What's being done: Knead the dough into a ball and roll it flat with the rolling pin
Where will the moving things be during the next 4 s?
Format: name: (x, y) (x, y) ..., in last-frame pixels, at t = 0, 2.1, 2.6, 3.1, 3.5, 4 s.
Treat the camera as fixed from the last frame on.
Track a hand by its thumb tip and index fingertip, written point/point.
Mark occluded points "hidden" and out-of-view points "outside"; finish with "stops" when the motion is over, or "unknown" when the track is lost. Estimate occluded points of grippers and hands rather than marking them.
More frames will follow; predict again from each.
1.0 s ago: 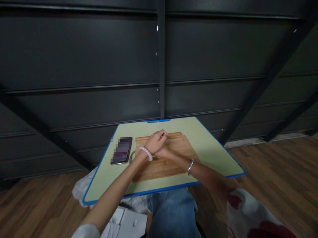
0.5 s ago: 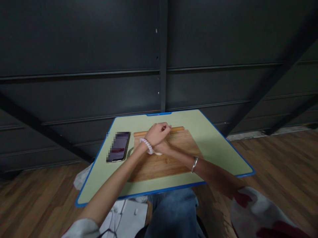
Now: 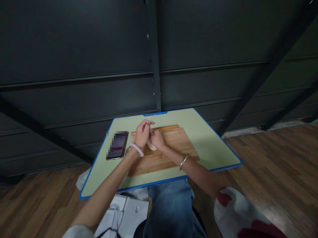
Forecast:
white dough ball: (152, 145) (151, 149) (153, 146) (155, 136) stops
left hand: (150, 124)/(154, 125) (163, 127)/(163, 132) (157, 119)/(159, 125) (148, 132)/(153, 132) (152, 130)/(156, 130) (154, 131)/(158, 132)

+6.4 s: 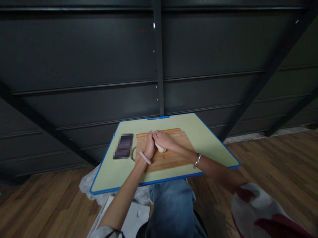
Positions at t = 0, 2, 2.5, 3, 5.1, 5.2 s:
white dough ball: (160, 147) (163, 147) (168, 147) (170, 148) (166, 146) (167, 147)
left hand: (151, 130)/(156, 134) (160, 136)/(163, 137) (167, 138)/(171, 140) (168, 136)/(169, 134) (170, 138)/(170, 140) unknown
right hand: (153, 134)/(152, 136) (166, 147)/(162, 139) (169, 148)/(172, 145) (170, 150)/(172, 151) (170, 151)/(167, 139) (169, 151)/(165, 137)

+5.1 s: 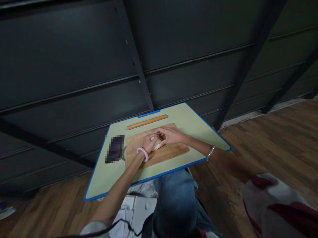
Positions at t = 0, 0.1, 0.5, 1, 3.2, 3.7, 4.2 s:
white dough ball: (157, 142) (157, 143) (157, 141) (159, 142) (150, 140) hidden hidden
right hand: (160, 147)/(156, 135) (160, 147)/(154, 133) (160, 145)/(155, 133) (163, 146)/(159, 132) (143, 135)/(146, 138) (154, 128)/(152, 128) (147, 139)/(150, 140)

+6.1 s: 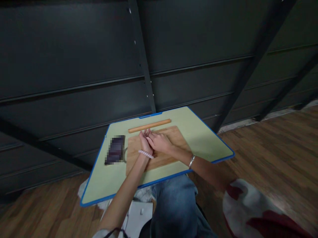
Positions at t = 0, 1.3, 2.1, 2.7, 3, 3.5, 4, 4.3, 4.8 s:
white dough ball: hidden (158, 136) (158, 135) (156, 139) (154, 141) (161, 143) (158, 142) (157, 142) (153, 147)
right hand: (148, 138)/(148, 137) (157, 127)/(155, 127) (160, 131)/(158, 131) (166, 128)/(164, 128) stops

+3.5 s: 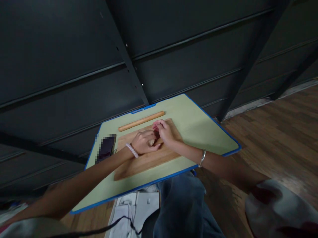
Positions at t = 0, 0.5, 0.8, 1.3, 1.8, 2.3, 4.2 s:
white dough ball: (151, 141) (148, 141) (147, 141) (142, 146) (144, 146) (145, 145) (138, 148)
left hand: (159, 146)/(157, 144) (157, 132)/(156, 136) (145, 132)/(147, 135) (148, 148)/(150, 142) (157, 149)/(151, 151) (144, 134)/(146, 136) (133, 141)/(134, 135)

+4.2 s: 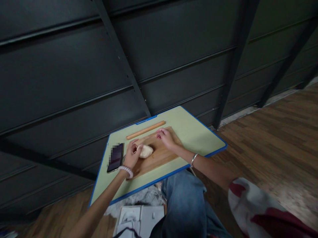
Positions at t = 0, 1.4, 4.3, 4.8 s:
right hand: (159, 132)/(157, 133) (136, 143)/(142, 150) unknown

